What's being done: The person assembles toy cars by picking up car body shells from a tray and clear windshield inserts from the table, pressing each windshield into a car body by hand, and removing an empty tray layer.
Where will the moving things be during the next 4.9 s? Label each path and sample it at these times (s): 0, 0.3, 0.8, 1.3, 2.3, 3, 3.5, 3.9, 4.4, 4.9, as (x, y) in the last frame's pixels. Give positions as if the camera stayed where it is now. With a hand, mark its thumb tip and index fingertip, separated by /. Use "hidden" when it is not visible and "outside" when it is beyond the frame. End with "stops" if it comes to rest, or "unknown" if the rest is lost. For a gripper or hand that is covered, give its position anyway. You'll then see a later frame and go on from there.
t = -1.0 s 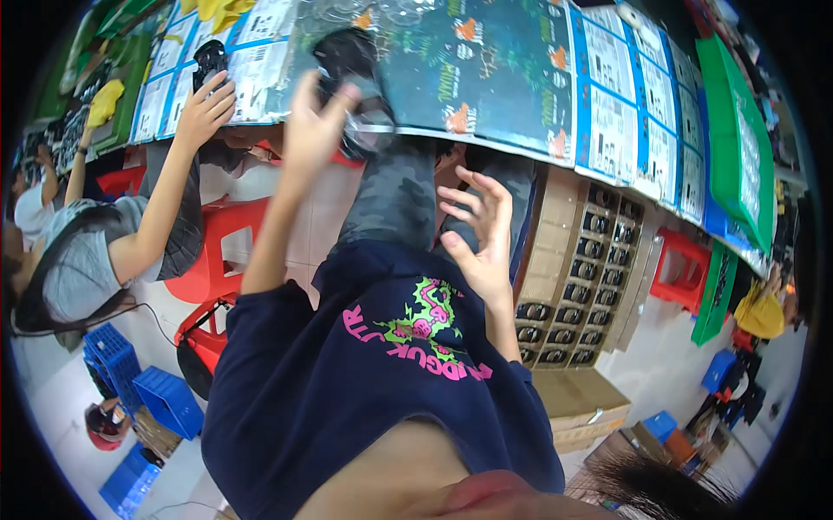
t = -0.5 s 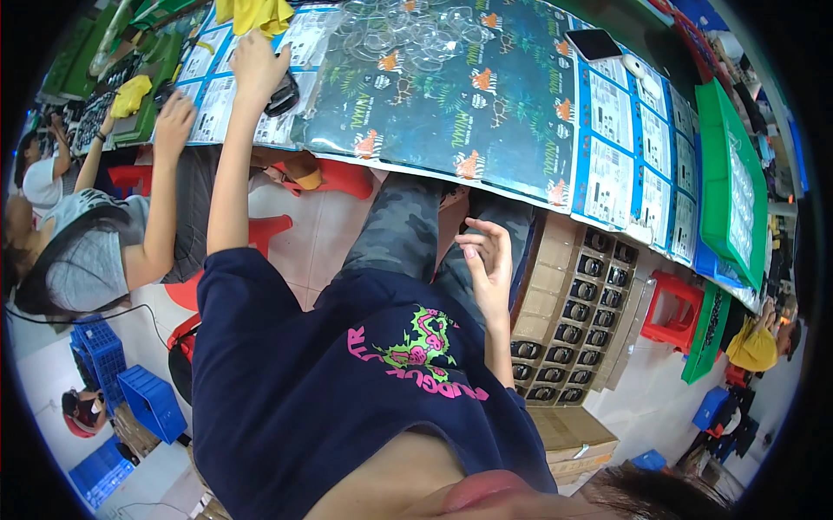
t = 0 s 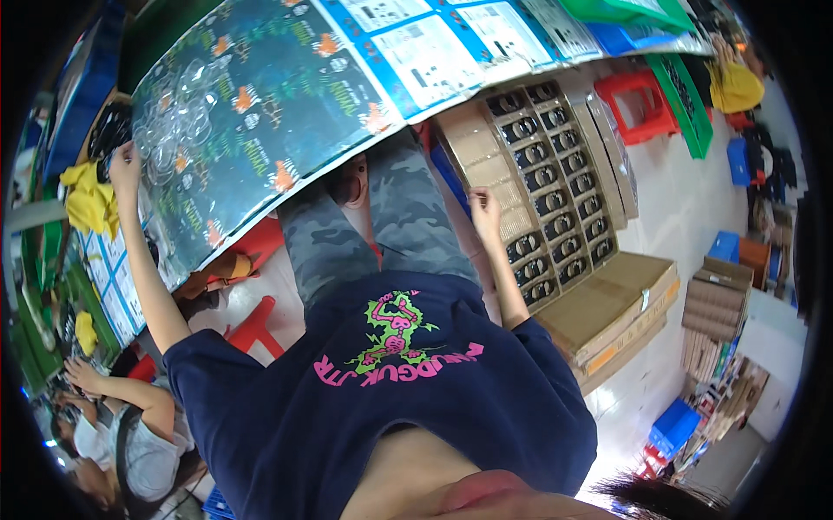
black toy car body shell: (523, 246) (523, 245) (535, 243) (438, 223) (419, 217) (403, 211) (397, 215) (392, 221) (374, 223) (359, 226)
clear plastic windshield insert: hidden hidden (217, 138) (261, 154) (357, 219) (359, 212) (359, 232) (399, 241) (392, 238) (379, 237)
left hand: (134, 149)/(129, 143) (121, 125)/(116, 121) (203, 138)/(202, 126) (257, 163)/(248, 153) (347, 248)/(354, 236) (359, 251)/(359, 246) (370, 268)/(378, 256) (392, 277)/(400, 267) (405, 284)/(387, 232) (373, 223)/(369, 204)
right hand: (472, 197)/(474, 191) (519, 239)/(531, 237) (544, 232)/(549, 244) (435, 205)/(454, 201) (433, 228)/(433, 194) (440, 190)/(401, 204) (436, 195)/(397, 207) (437, 203)/(392, 209) (427, 209)/(393, 210) (380, 239)/(384, 219)

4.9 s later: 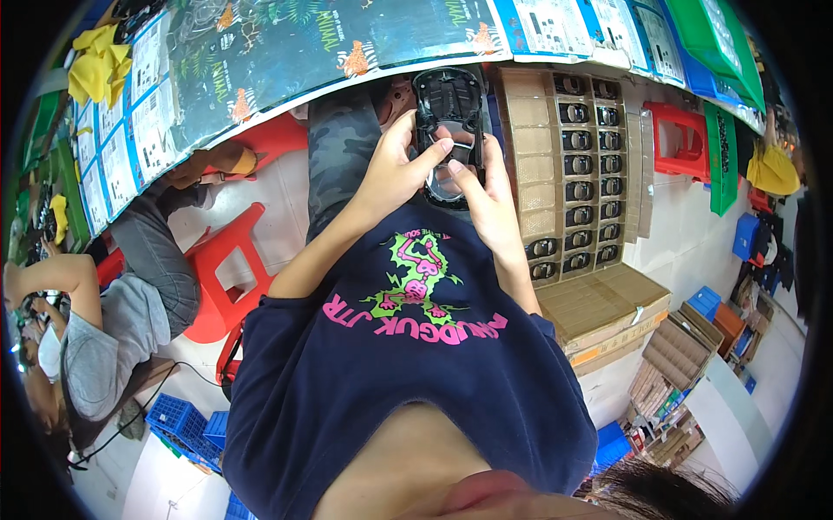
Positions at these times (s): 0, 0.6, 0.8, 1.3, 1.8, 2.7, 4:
black toy car body shell: (449, 136) (441, 139) (441, 137) (448, 137) (444, 135) (432, 134) (412, 137)
clear plastic windshield insert: (450, 159) (442, 159) (443, 157) (449, 158) (445, 156) (442, 154) (423, 155)
left hand: (451, 142)/(449, 120) (446, 140)/(441, 120) (443, 138)/(438, 115) (442, 146)/(443, 118) (441, 143)/(441, 122) (434, 143)/(428, 123) (410, 137)/(404, 118)
right hand: (452, 161)/(460, 142) (448, 159)/(445, 137) (450, 155)/(447, 140) (453, 161)/(455, 143) (450, 159)/(451, 136) (450, 160)/(465, 128) (437, 160)/(442, 159)

